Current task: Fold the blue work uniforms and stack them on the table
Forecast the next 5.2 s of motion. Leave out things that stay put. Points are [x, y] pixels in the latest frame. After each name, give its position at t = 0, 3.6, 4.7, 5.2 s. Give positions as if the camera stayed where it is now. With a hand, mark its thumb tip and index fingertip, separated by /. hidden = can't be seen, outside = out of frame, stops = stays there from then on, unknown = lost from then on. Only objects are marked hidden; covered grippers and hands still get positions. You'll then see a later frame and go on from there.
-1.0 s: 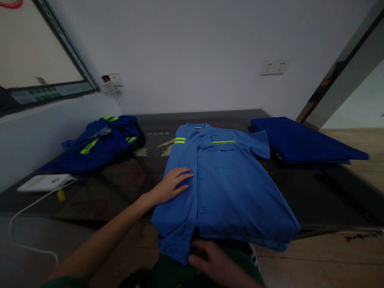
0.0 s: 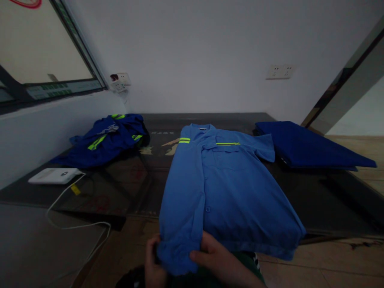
light blue short-sleeved work shirt: [222, 182] [223, 171] [212, 167] [212, 169]

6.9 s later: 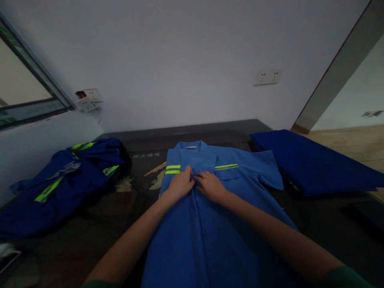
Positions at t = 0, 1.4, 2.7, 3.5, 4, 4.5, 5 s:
left hand: [191, 179]/[192, 175] [193, 194]/[198, 180] [195, 193]/[198, 178] [193, 191]/[197, 177] [178, 168]/[176, 161] [179, 157]/[176, 151] [181, 153]/[179, 148]
right hand: [196, 186]/[193, 178] [210, 186]/[203, 180] [209, 185]/[206, 180] [203, 192]/[197, 186] [188, 199]/[187, 183] [190, 194]/[190, 180] [193, 193]/[190, 182]

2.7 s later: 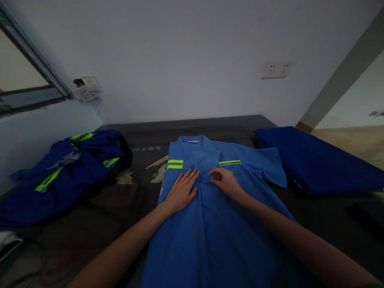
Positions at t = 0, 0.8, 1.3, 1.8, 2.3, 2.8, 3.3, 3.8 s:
left hand: [197, 188]/[201, 173] [195, 186]/[199, 172] [180, 162]/[178, 155] [180, 151]/[178, 145] [183, 147]/[180, 142] [181, 154]/[183, 148] stops
right hand: [211, 181]/[209, 175] [205, 187]/[199, 181] [189, 194]/[189, 178] [192, 188]/[192, 175] [194, 188]/[192, 176] [186, 170]/[186, 168] [187, 176]/[185, 168] [192, 186]/[187, 177]

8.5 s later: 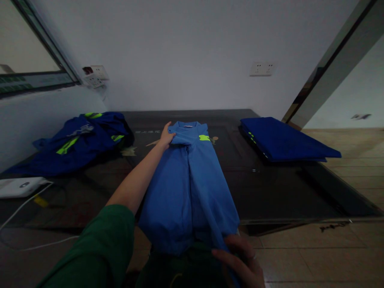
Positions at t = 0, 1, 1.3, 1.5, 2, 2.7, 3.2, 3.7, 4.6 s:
light blue short-sleeved work shirt: [190, 182] [188, 182] [188, 179] [188, 180] [188, 176] [188, 172] stops
left hand: [175, 135]/[172, 123] [184, 150]/[192, 144] [184, 149]/[187, 145] [184, 148]/[185, 145] [186, 148]/[186, 151] [183, 152]/[183, 153] [181, 152]/[185, 151] [183, 153]/[186, 153] [185, 150]/[186, 153]
right hand: [227, 259]/[212, 253] [227, 246]/[211, 242] [204, 167]/[198, 167] [194, 147]/[189, 143] [190, 145]/[189, 146] [194, 147]/[188, 147] [196, 150]/[187, 150] [192, 149]/[187, 150] [190, 148]/[188, 148]

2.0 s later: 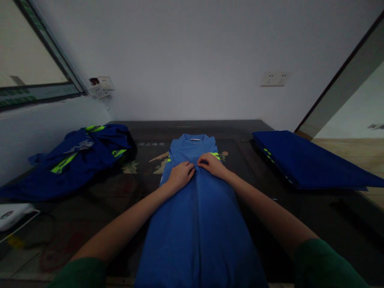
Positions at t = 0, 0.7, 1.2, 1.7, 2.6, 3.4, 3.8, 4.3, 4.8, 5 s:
light blue short-sleeved work shirt: [197, 204] [198, 200] [197, 200] [196, 199] [197, 200] [195, 199] [197, 198] [196, 195] stops
left hand: [194, 170]/[194, 171] [190, 174]/[191, 175] [189, 174]/[193, 172] [191, 175]/[195, 174] [193, 171]/[194, 174] [193, 181]/[195, 178] [195, 186]/[201, 175] stops
right hand: [198, 165]/[197, 166] [204, 169]/[197, 168] [205, 172]/[195, 171] [201, 170]/[196, 171] [199, 168]/[196, 169] [195, 168]/[194, 164] [199, 170]/[196, 163] [214, 143]/[217, 142] [221, 141]/[220, 138] [211, 145]/[212, 142]

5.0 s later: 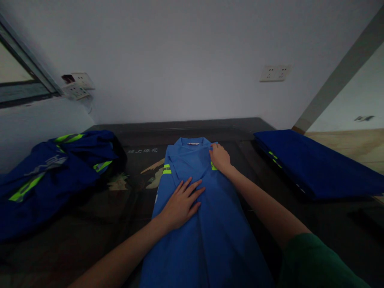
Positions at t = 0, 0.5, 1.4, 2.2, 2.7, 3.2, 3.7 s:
light blue short-sleeved work shirt: [199, 213] [200, 217] [199, 211] [200, 215] [204, 239] [207, 261] [211, 284]
right hand: [211, 150]/[212, 147] [220, 146]/[221, 141] [208, 150]/[213, 144] [213, 166]/[213, 159] [264, 255]/[245, 245] outside outside

